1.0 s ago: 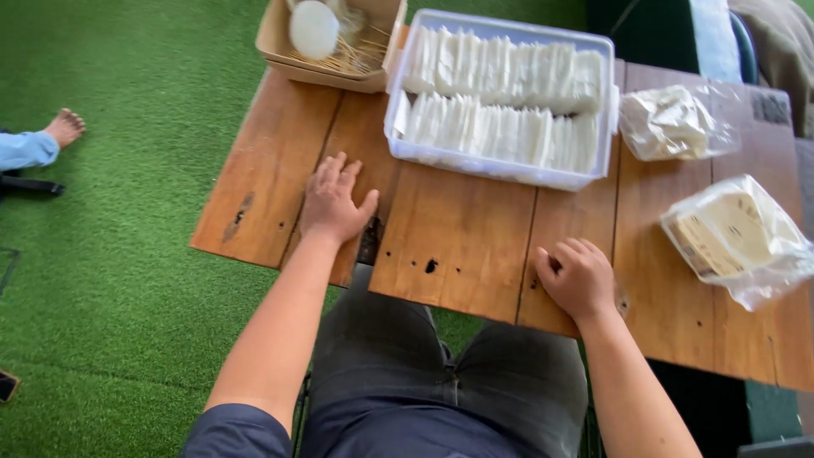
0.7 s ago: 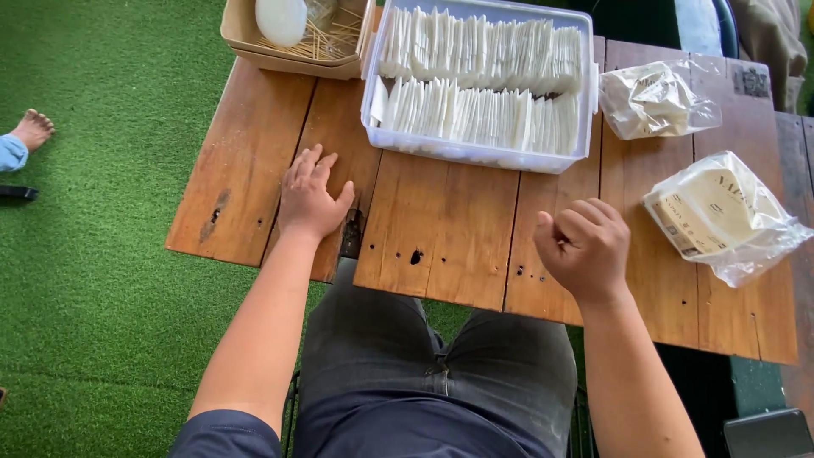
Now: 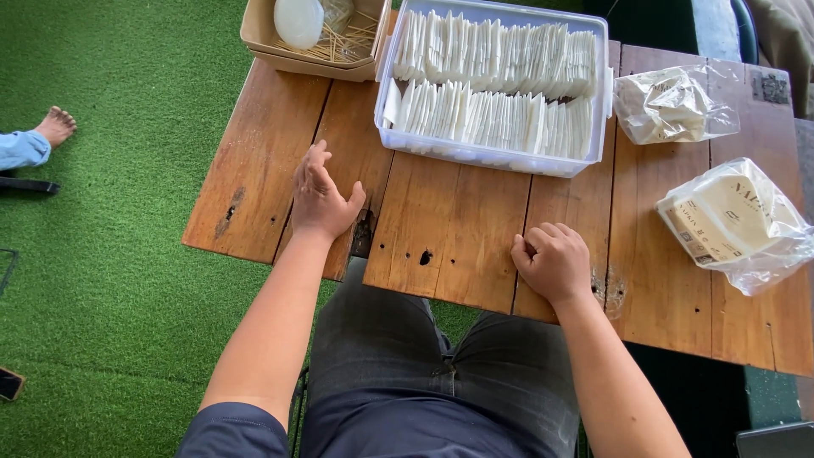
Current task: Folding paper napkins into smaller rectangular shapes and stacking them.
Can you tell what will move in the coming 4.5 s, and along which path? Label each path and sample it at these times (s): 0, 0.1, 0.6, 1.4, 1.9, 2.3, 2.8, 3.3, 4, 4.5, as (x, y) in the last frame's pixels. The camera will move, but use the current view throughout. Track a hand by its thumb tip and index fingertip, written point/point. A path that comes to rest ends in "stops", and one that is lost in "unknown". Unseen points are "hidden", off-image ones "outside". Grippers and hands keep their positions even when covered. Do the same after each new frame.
left hand: (356, 187)/(330, 160) (358, 187)/(331, 159) (362, 191)/(346, 175) (361, 191)/(334, 163) (365, 193)/(347, 174) (364, 193)/(347, 175) (364, 192)/(344, 170) (364, 194)/(348, 176) (463, 254)/(460, 206) (591, 266)/(596, 221)
right hand: (518, 239)/(534, 257) (517, 239)/(534, 257) (534, 235)/(547, 258) (529, 245)/(544, 262) (533, 226)/(548, 247) (536, 232)/(549, 250) (539, 234)/(551, 254) (531, 234)/(541, 253) (700, 393)/(699, 400) (764, 324)/(764, 324)

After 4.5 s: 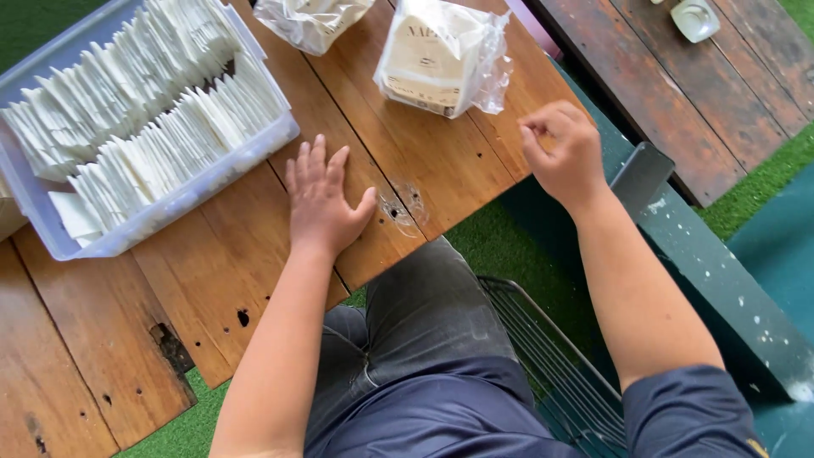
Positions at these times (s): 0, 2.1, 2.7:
left hand: (374, 197)/(347, 154) (379, 158)/(359, 123) (261, 259)/(275, 220)

